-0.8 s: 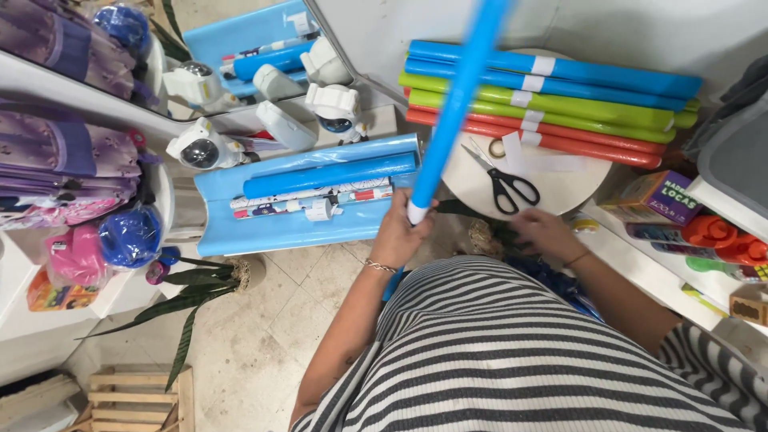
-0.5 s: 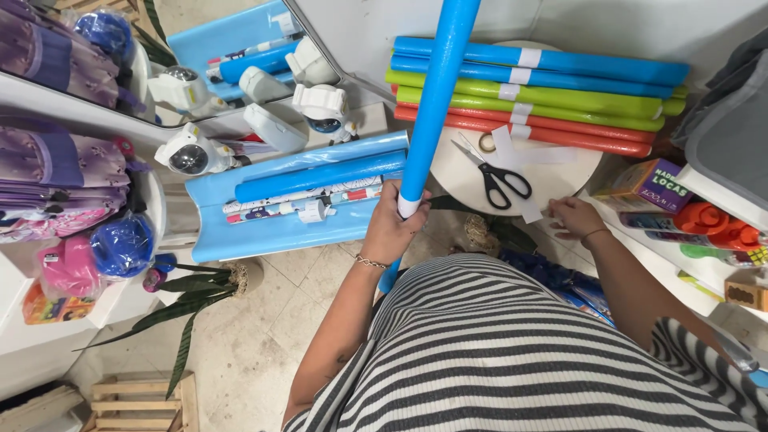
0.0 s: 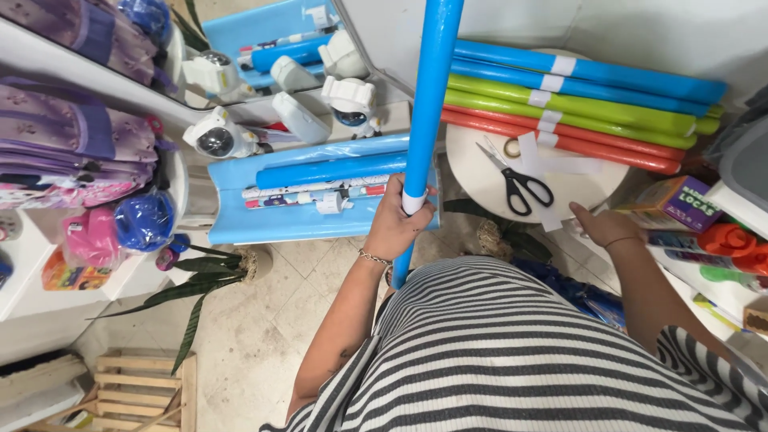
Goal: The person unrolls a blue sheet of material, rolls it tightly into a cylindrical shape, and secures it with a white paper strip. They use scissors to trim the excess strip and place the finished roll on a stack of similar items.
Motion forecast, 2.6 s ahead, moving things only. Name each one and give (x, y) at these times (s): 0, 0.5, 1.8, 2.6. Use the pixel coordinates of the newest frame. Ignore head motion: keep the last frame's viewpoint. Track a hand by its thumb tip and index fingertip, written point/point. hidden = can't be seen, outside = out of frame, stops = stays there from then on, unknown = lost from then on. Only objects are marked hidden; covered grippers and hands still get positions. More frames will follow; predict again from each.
blue roll with white paper band: (413, 200) (423, 192) (548, 133) (541, 126)
left hand: (431, 206)/(422, 188) (439, 200)/(412, 162) (445, 229)/(437, 203) (443, 228)/(440, 209)
right hand: (569, 200)/(594, 234) (442, 215)/(448, 158) (563, 132)/(552, 139) (552, 123)/(545, 130)

